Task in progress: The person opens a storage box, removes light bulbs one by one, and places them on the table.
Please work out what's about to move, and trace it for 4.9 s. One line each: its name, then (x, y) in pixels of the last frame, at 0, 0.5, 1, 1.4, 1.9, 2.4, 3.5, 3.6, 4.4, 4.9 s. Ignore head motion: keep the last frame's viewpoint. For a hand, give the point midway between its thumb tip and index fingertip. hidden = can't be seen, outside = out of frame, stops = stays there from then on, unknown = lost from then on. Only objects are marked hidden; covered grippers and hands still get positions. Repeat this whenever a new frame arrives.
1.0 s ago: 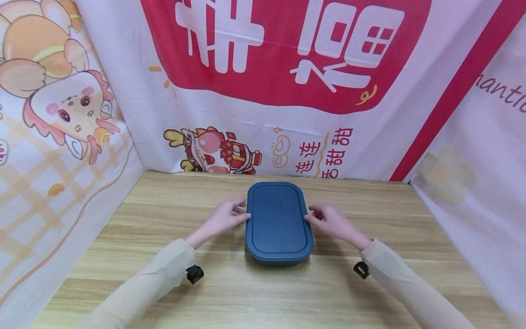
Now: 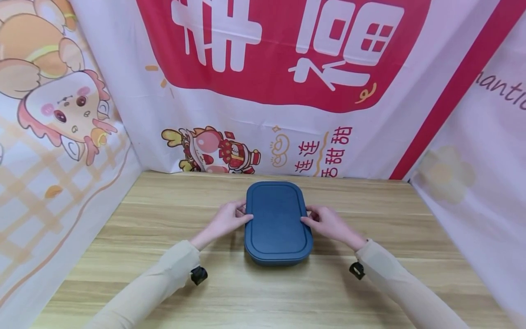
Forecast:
dark blue box lid: (278, 220) (277, 220) (277, 218) (276, 217) (270, 217) (259, 218) (227, 220) (223, 220) (193, 221) (184, 224)
left hand: (246, 208) (246, 207) (246, 207) (245, 204) (239, 204) (230, 204) (198, 206) (195, 207) (168, 209) (159, 212)
right hand: (297, 215) (298, 214) (298, 212) (297, 212) (294, 210) (283, 218) (252, 222) (248, 223) (219, 228) (209, 229)

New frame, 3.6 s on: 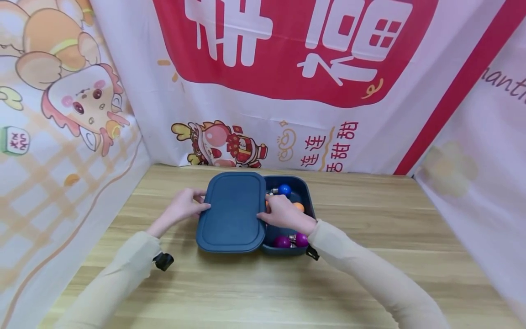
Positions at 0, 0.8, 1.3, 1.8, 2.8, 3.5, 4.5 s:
dark blue box lid: (233, 211) (204, 212) (195, 215) (191, 218) stops
left hand: (205, 199) (179, 201) (170, 203) (168, 207) (167, 209) (164, 215) (179, 193)
right hand: (258, 215) (229, 219) (219, 220) (214, 227) (213, 225) (213, 224) (216, 203)

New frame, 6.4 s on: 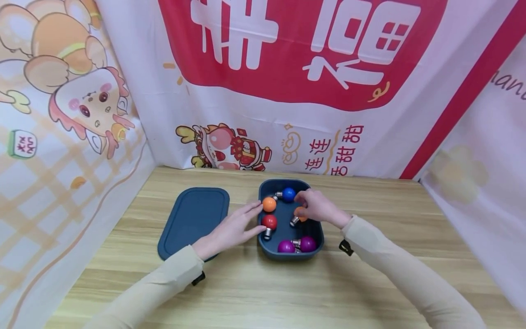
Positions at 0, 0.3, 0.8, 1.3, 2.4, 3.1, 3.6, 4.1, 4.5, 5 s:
orange light bulb: (300, 218) (299, 215) (298, 214) (297, 215) (303, 204) (319, 197) (332, 198) (343, 205) (349, 210) (350, 214)
right hand: (291, 207) (292, 211) (293, 212) (293, 214) (297, 205) (312, 199) (325, 200) (336, 206) (342, 210) (344, 212)

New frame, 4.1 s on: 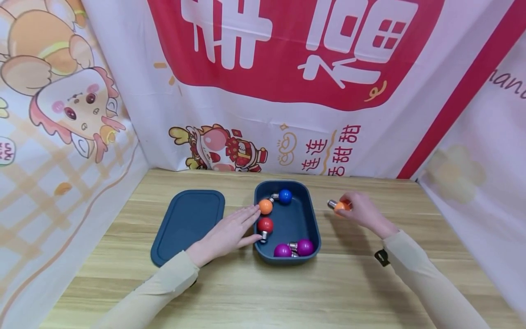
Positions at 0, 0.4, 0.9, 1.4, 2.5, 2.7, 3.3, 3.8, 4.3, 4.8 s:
orange light bulb: (340, 207) (346, 212) (348, 216) stops
right hand: (333, 208) (339, 212) (341, 214) (342, 215) (344, 214) (345, 214) (345, 208) (343, 206) (335, 205) (323, 208)

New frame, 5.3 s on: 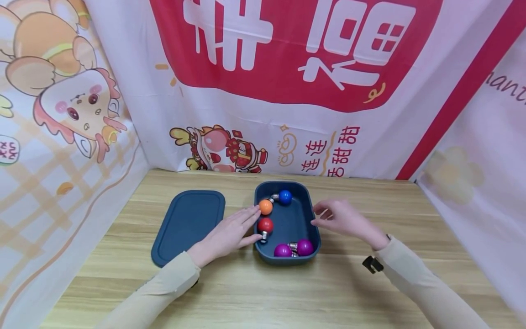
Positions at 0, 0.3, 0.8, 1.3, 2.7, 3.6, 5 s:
purple light bulb: (304, 247) (304, 247) (304, 247) (301, 245) (302, 233) (319, 216) (349, 205)
right hand: (308, 218) (300, 225) (293, 239) (293, 246) (294, 235) (309, 217) (339, 205)

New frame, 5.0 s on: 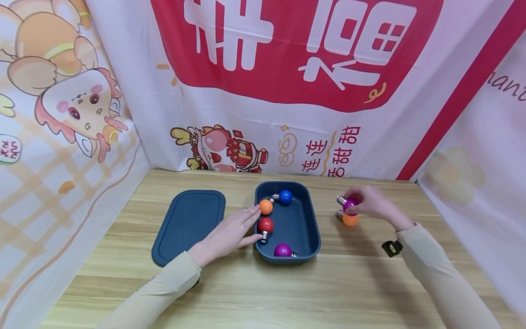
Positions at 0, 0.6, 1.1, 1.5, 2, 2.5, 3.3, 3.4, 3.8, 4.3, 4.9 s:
purple light bulb: (349, 205) (364, 208) (367, 212) (369, 216) (368, 218) stops
right hand: (340, 205) (354, 206) (358, 211) (359, 215) (358, 216) (357, 216) (357, 216) (358, 216) (359, 215) (358, 210) (349, 207)

